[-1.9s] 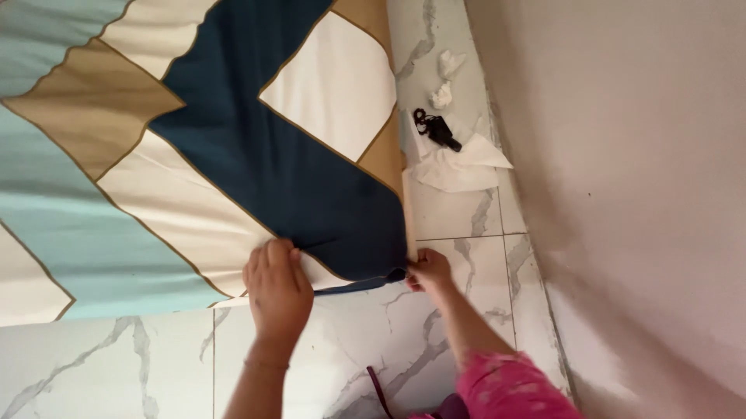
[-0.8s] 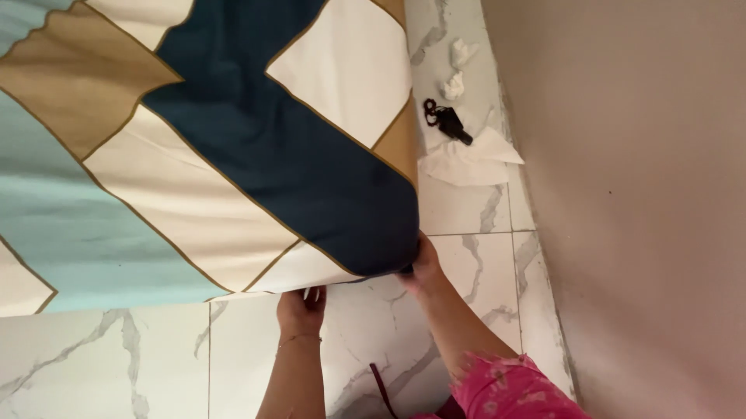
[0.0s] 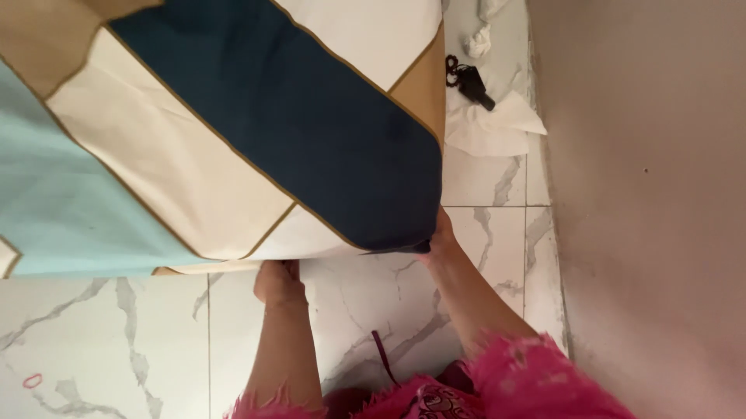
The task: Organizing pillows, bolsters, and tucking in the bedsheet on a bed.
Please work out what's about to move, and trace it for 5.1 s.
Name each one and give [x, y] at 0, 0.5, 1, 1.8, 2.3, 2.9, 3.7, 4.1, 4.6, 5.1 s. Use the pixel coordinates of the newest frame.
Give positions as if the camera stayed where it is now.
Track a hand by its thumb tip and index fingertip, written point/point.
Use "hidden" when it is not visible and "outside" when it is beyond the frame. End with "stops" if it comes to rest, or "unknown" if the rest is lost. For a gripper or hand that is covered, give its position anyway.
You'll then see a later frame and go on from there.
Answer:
geometric patterned bedsheet: [221, 128] [225, 126] [175, 105] outside [41, 8] outside outside outside outside outside
left hand: [272, 242]/[276, 243] [238, 234]/[252, 208] [199, 153]/[153, 124] [184, 169]/[110, 158] [191, 155]/[96, 146] [42, 113]/outside outside outside outside outside
right hand: [426, 200]/[406, 189] [426, 195]/[412, 193] [260, 139]/[247, 77] [178, 145]/[134, 95] outside [138, 57]/outside [162, 61]/outside [152, 56]/outside outside outside

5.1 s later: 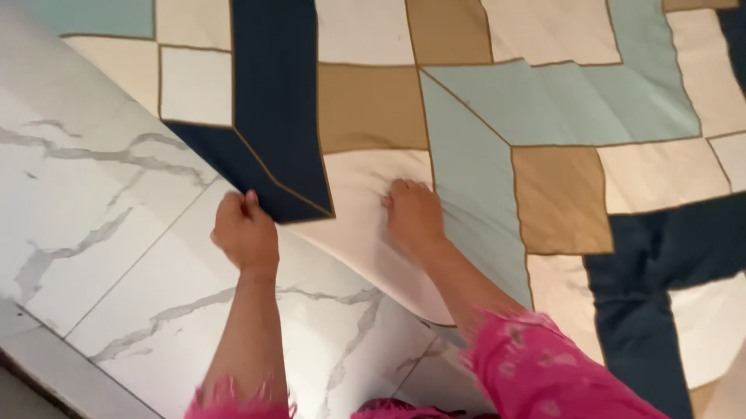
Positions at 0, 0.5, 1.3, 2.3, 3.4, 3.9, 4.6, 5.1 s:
geometric patterned bedsheet: [466, 151] [442, 119] [379, 40] [263, 31] stops
left hand: [247, 196]/[247, 214] [317, 159]/[293, 135] [304, 107]/[209, 36] [307, 117]/[210, 58] outside outside outside outside
right hand: [385, 199]/[393, 200] [358, 196]/[384, 129] [354, 188]/[397, 92] outside [294, 4]/outside outside outside outside

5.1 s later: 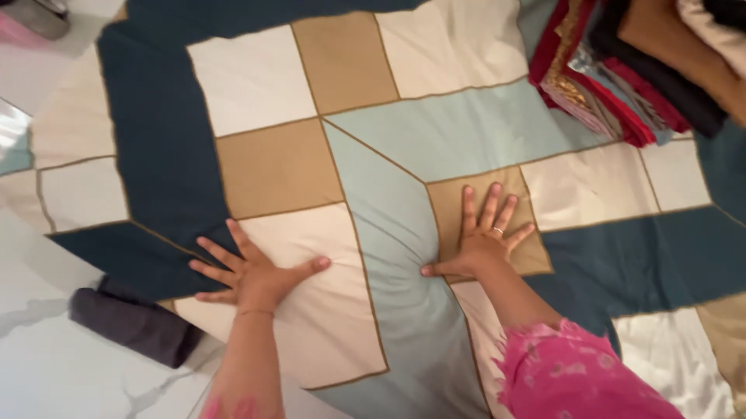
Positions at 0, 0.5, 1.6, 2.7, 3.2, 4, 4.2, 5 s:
left hand: [329, 262]/[225, 224] [330, 261]/[228, 229] [325, 85]/[238, 28] [304, 107]/[214, 51] [305, 116]/[215, 67] [276, 99]/[220, 47] [198, 143]/[175, 102] [42, 201]/[20, 188]
right hand: [426, 278]/[473, 187] [398, 211]/[441, 122] [377, 209]/[442, 138] [403, 78]/[439, 44] [408, 98]/[441, 66] [393, 113]/[423, 84] [356, 157]/[389, 130] [195, 202]/[226, 158]

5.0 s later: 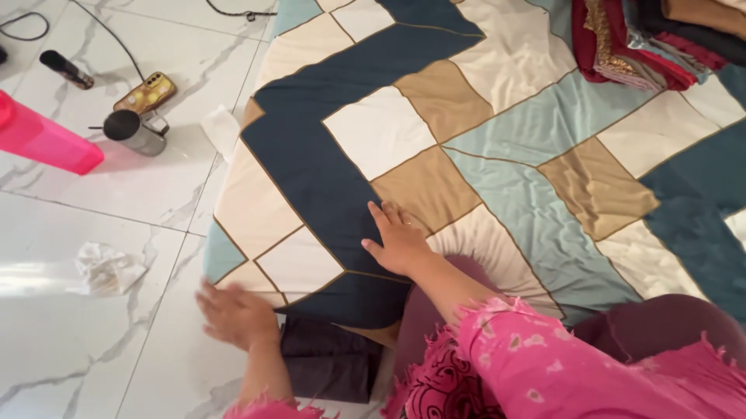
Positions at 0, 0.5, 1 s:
folded dark gray cloth: [329, 361] [317, 363] [202, 340]
left hand: [234, 286]/[208, 282] [273, 335]/[266, 356] [189, 317]/[179, 328]
right hand: [365, 243]/[374, 201] [346, 255]/[353, 213] [343, 256]/[353, 215]

